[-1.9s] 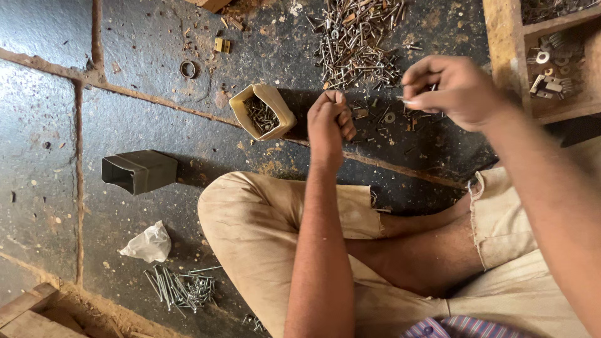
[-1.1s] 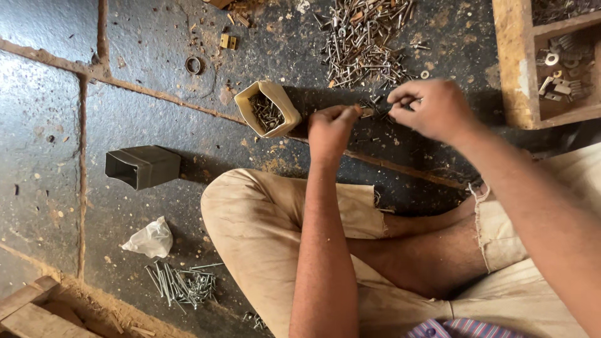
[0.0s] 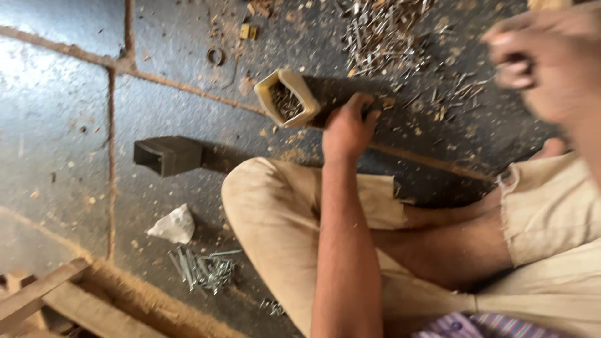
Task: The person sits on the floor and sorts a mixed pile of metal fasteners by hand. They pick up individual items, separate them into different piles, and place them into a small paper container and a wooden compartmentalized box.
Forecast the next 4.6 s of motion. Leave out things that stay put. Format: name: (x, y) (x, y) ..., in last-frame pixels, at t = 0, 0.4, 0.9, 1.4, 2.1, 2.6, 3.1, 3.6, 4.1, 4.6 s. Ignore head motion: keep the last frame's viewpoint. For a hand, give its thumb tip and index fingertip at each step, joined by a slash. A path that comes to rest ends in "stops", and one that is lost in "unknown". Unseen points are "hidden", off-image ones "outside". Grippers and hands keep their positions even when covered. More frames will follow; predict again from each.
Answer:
left hand: (378, 112)/(368, 99) (336, 122)/(345, 126) (361, 121)/(358, 117) (363, 110)/(358, 104) (351, 99)/(350, 97) (377, 129)/(373, 122) (366, 149)/(371, 160) (464, 221)/(499, 233) (478, 234)/(492, 265) (427, 152)/(448, 160)
right hand: (504, 41)/(498, 41) (444, 105)/(441, 101) (394, 114)/(390, 100) (401, 93)/(395, 83) (424, 62)/(416, 54) (492, 101)/(472, 90) outside (492, 281)/(488, 256) (461, 129)/(458, 104) (456, 144)/(451, 123)

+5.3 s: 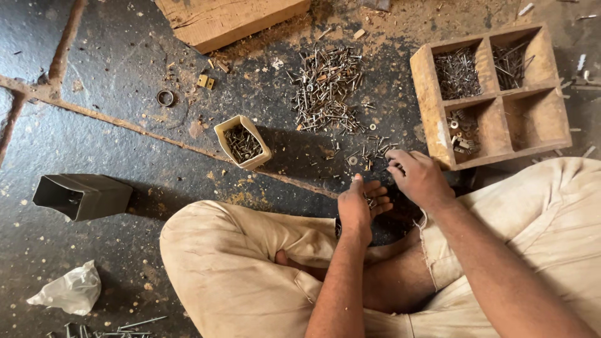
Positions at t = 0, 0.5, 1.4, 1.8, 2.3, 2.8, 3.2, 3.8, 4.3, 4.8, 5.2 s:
handful of dark screws: (370, 201) (366, 197) (365, 194) (364, 190) (362, 192) (363, 190) (362, 192) (358, 190) (356, 191) (328, 180) (288, 176)
left hand: (356, 176)/(379, 184) (355, 174)/(373, 181) (355, 171)/(374, 176) (349, 169)/(371, 174) (353, 170)/(371, 176) (352, 169)/(372, 176) (354, 171)/(372, 177) (343, 169)/(368, 175) (342, 168)/(367, 174) (308, 159)/(334, 159) (262, 155)/(289, 154)
right hand: (388, 166)/(388, 151) (388, 148)/(389, 127) (399, 147)/(395, 132) (386, 166)/(379, 148) (375, 146)/(376, 129) (393, 131)/(392, 111) (383, 138)/(382, 122) (419, 123)/(415, 110) (395, 143)/(392, 123) (403, 150)/(394, 134) (389, 150)/(379, 130)

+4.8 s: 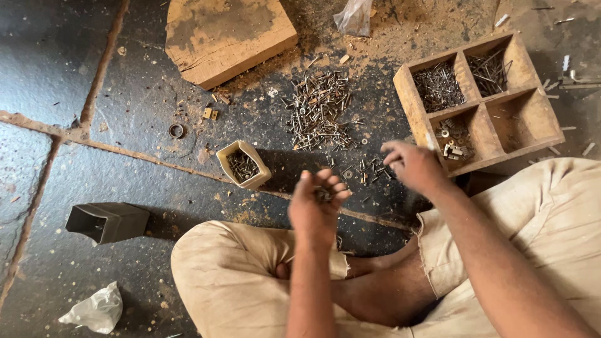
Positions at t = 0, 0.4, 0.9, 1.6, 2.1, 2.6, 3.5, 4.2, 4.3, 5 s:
handful of dark screws: (322, 194) (284, 192) (293, 190) (288, 187) (289, 183) (290, 182) (292, 180) (294, 183) (294, 184) (340, 177)
small cluster of nails and washers: (368, 171) (364, 174) (367, 183) (358, 188) (340, 183) (329, 181) (352, 192) (377, 198) stops
left hand: (302, 176)/(326, 175) (260, 174)/(284, 173) (273, 169)/(298, 168) (266, 169)/(291, 166) (266, 166)/(291, 163) (269, 165)/(293, 163) (274, 162)/(297, 162) (277, 166)/(299, 165) (277, 166)/(299, 165) (331, 155)/(349, 163)
right hand: (396, 164)/(387, 150) (382, 165)/(370, 146) (390, 189)/(378, 166) (379, 178)/(358, 172) (352, 166)/(342, 156) (343, 181)/(335, 176) (365, 201)/(355, 197) (362, 131)/(359, 110) (359, 131)/(356, 116) (375, 147)/(375, 132)

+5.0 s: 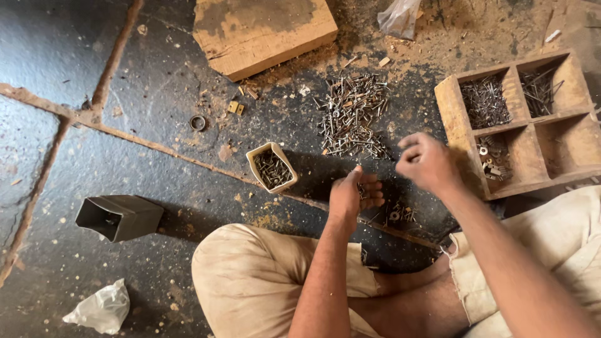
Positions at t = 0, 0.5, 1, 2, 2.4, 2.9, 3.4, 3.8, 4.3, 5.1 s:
right hand: (402, 164)/(403, 148) (391, 160)/(398, 146) (382, 151)/(386, 132) (388, 159)/(387, 150) (403, 153)/(401, 140) (397, 158)/(395, 148) (410, 157)/(411, 145) (393, 169)/(394, 156) (383, 146)/(380, 131) (379, 157)/(378, 146)

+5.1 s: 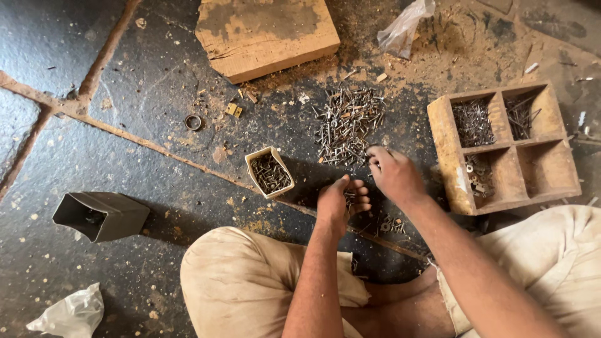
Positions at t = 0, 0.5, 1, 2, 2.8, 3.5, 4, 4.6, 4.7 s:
handful of dark screws: (350, 199) (352, 199) (339, 192) (332, 183) (332, 187) (331, 185) (331, 185) (351, 193) (351, 193)
left hand: (343, 177)/(360, 184) (345, 178)/(359, 184) (330, 172)/(346, 178) (320, 166)/(336, 171) (321, 168)/(336, 173) (320, 168)/(337, 172) (321, 168)/(336, 171) (344, 171)/(359, 174) (344, 167)/(357, 173)
right hand: (371, 162)/(371, 152) (365, 192)/(366, 168) (356, 170)/(356, 151) (366, 170)/(366, 151) (367, 180)/(366, 164) (402, 163)/(395, 151) (365, 178)/(362, 167) (366, 187)/(355, 173) (354, 184)/(344, 172)

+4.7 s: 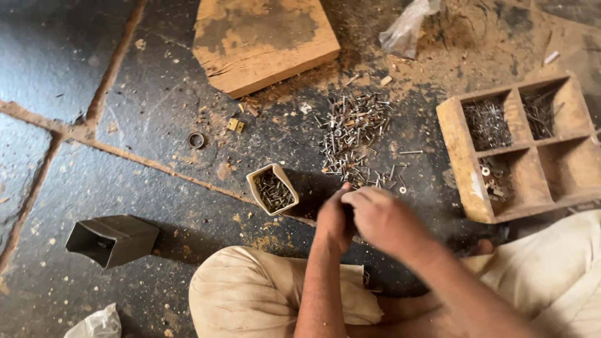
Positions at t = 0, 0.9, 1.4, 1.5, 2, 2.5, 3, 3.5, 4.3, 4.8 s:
handful of dark screws: (354, 212) (355, 211) (354, 211) (354, 211) (340, 205) (340, 204) (342, 205) (336, 205) stops
left hand: (346, 184)/(359, 191) (349, 189)/(368, 196) (347, 190)/(365, 196) (347, 189)/(365, 196) (328, 187)/(347, 191) (328, 185)/(348, 189) (331, 186)/(350, 190) (326, 187)/(342, 192) stops
right hand: (356, 205)/(345, 192) (381, 197)/(379, 186) (388, 191)/(387, 191) (386, 191)/(385, 192) (398, 197)/(400, 182) (389, 184)/(386, 173) (396, 195)/(396, 177) (378, 196)/(379, 181) (414, 186)/(414, 171) (401, 184)/(401, 167)

